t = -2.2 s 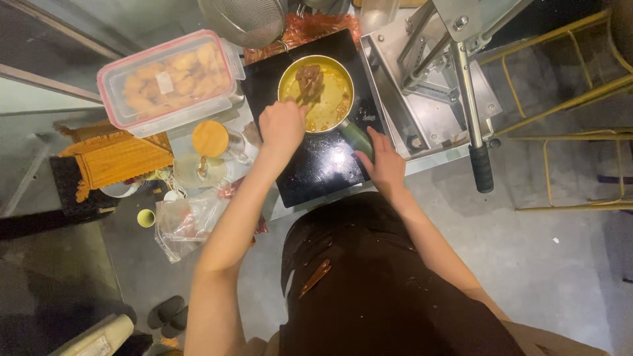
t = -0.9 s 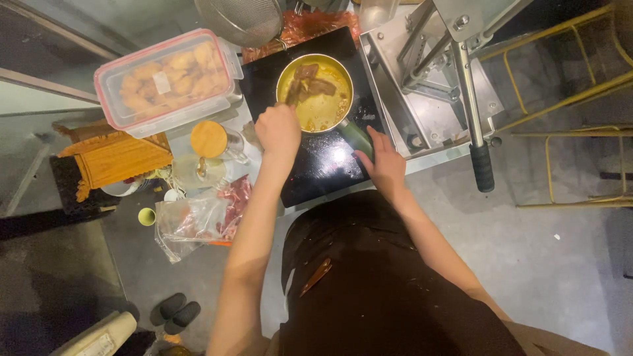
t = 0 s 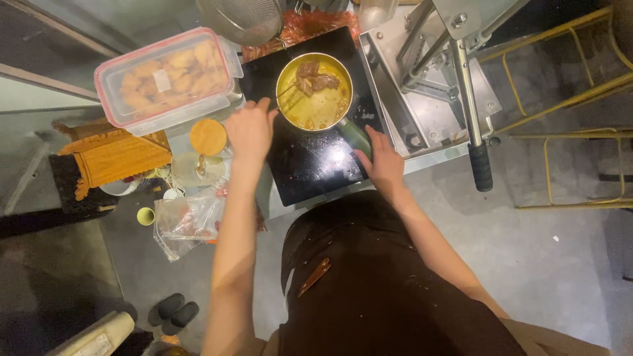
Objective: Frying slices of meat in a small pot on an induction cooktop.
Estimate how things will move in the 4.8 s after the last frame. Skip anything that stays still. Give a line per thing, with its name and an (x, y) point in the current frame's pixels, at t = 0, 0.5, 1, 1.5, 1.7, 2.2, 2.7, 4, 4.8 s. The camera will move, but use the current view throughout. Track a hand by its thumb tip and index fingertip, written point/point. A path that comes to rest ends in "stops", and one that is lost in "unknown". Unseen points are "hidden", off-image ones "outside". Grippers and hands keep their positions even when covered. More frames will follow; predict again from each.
metal tongs: (284, 100) (285, 81) (272, 89) (273, 90) (279, 85) (273, 84) (299, 120) (302, 117) (289, 89)
oval browned meat slice: (306, 86) (305, 88) (300, 98) (297, 86) (298, 86) (295, 91) (315, 110) stops
left hand: (275, 113)/(265, 104) (273, 86)/(268, 75) (259, 87)/(251, 91) (265, 102)/(251, 96) (268, 98)/(257, 90) (263, 86)/(254, 79) (279, 134)/(281, 128) (291, 130)/(284, 125) (287, 94)/(277, 93)

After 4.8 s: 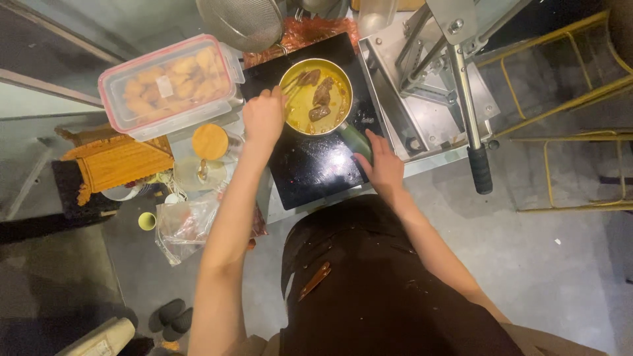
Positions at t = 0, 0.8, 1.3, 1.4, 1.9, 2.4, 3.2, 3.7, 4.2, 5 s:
short browned meat slice: (310, 77) (307, 81) (292, 85) (293, 85) (301, 78) (301, 77) (310, 91) (297, 85) (299, 79) (297, 84)
left hand: (287, 98)/(277, 97) (278, 98)/(279, 109) (277, 109)/(267, 107) (272, 118)/(269, 109) (269, 125)/(269, 104) (292, 110)/(283, 108) (274, 109)/(271, 112) (275, 110)/(268, 111) (284, 108)/(276, 111) (282, 110)/(275, 113)

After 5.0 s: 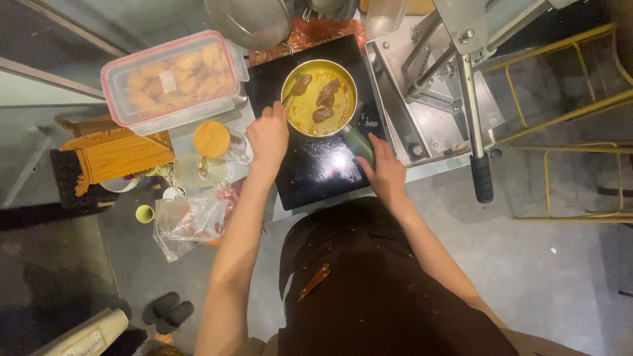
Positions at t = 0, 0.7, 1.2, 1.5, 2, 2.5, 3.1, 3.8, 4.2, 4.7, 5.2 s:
metal tongs: (289, 96) (296, 94) (316, 107) (318, 105) (317, 114) (313, 123) (310, 121) (208, 223) (151, 278) (165, 240) (159, 231)
left hand: (286, 110)/(278, 112) (294, 108)/(286, 109) (314, 116)/(306, 119) (315, 113)/(308, 114) (313, 124)/(305, 127) (306, 138)/(299, 141) (303, 133)/(297, 133) (260, 250)/(268, 250) (156, 296)/(156, 294) (153, 249)/(154, 242) (147, 238)/(149, 232)
right hand: (358, 158)/(371, 135) (358, 159)/(372, 135) (358, 159)/(373, 134) (358, 159)/(372, 135) (358, 158)/(372, 135) (357, 158)/(373, 134) (357, 158)/(372, 133) (303, 202)/(299, 188) (246, 249)/(237, 234) (220, 274)/(226, 268) (247, 247)/(249, 243)

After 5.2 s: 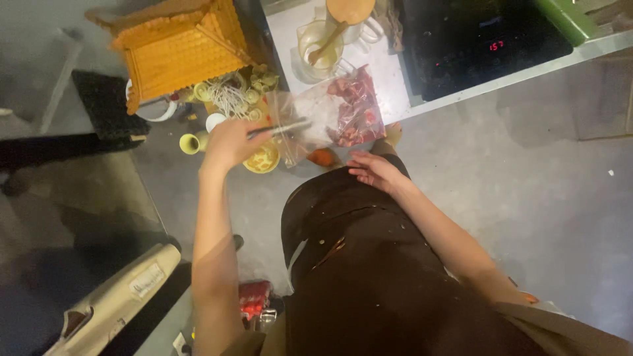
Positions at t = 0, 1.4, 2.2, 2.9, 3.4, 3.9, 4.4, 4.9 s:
metal tongs: (279, 129) (307, 128) (308, 131) (295, 123) (308, 105) (301, 118) (294, 124) (291, 125)
left hand: (269, 136)/(264, 131) (295, 131)/(287, 131) (290, 134)/(291, 133) (285, 132)/(283, 132) (300, 118)/(293, 110) (287, 127)/(287, 129) (285, 131)/(284, 130) (280, 136)/(276, 129)
right hand: (356, 155)/(351, 153) (357, 145)/(350, 145) (358, 138)/(352, 138) (356, 137)/(349, 139) (354, 140)/(349, 141) stops

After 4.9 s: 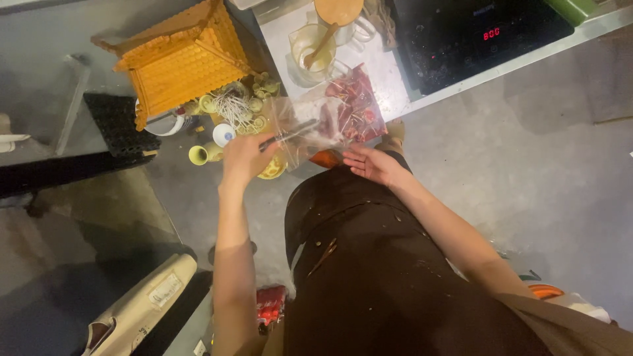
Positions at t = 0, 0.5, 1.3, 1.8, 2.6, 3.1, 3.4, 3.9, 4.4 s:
metal tongs: (290, 133) (297, 139) (276, 150) (279, 146) (291, 134) (289, 132) (283, 138) (271, 153) (365, 31)
clear plastic bag of raw meat: (331, 116) (329, 118) (331, 116) (332, 115) (335, 111) (334, 112) (332, 112) (334, 112) (364, 103)
raw red meat slice: (327, 120) (326, 125) (308, 130) (305, 131) (299, 130) (297, 128) (295, 127) (303, 126) (419, 8)
left hand: (279, 145)/(276, 138) (285, 149)/(278, 143) (273, 158)/(269, 154) (274, 157)/(269, 156) (289, 152)/(281, 144) (287, 148)/(280, 144) (281, 149)/(277, 145) (258, 174)/(260, 166) (339, 61)/(339, 52)
right hand: (356, 146)/(349, 146) (343, 141)/(339, 133) (331, 144)/(315, 127) (331, 145)/(320, 127) (320, 120)/(318, 112) (324, 119)/(324, 108) (324, 117)/(332, 86) (332, 116)/(334, 102) (391, 113)/(398, 92)

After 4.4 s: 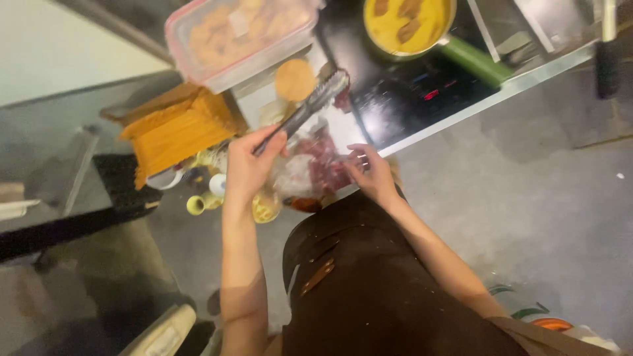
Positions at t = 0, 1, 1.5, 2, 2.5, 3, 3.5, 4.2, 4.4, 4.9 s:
metal tongs: (302, 112) (383, 28) (403, 32) (388, 29) (390, 29) (382, 32) (394, 22) (396, 29) (400, 27) (396, 33)
clear plastic bag of raw meat: (313, 164) (323, 146) stops
oval browned meat slice: (408, 31) (408, 31) (429, 19) outside stops
raw red meat slice: (342, 92) (401, 32) (404, 23) (403, 29) (415, 26) (407, 30) (414, 23) (420, 17) (422, 14) (419, 4)
left hand: (283, 136)/(284, 128) (374, 49)/(364, 52) (400, 49)/(390, 47) (379, 47)/(370, 51) (384, 44)/(374, 48) (373, 43)/(365, 46) (387, 32)/(377, 35) (387, 41)/(377, 45) (391, 42)/(380, 43) (392, 46)/(383, 43)
right hand: (346, 166)/(350, 148) (470, 67)/(483, 37) (470, 68)/(479, 40) (468, 70)/(479, 41) (468, 70)/(480, 40) stops

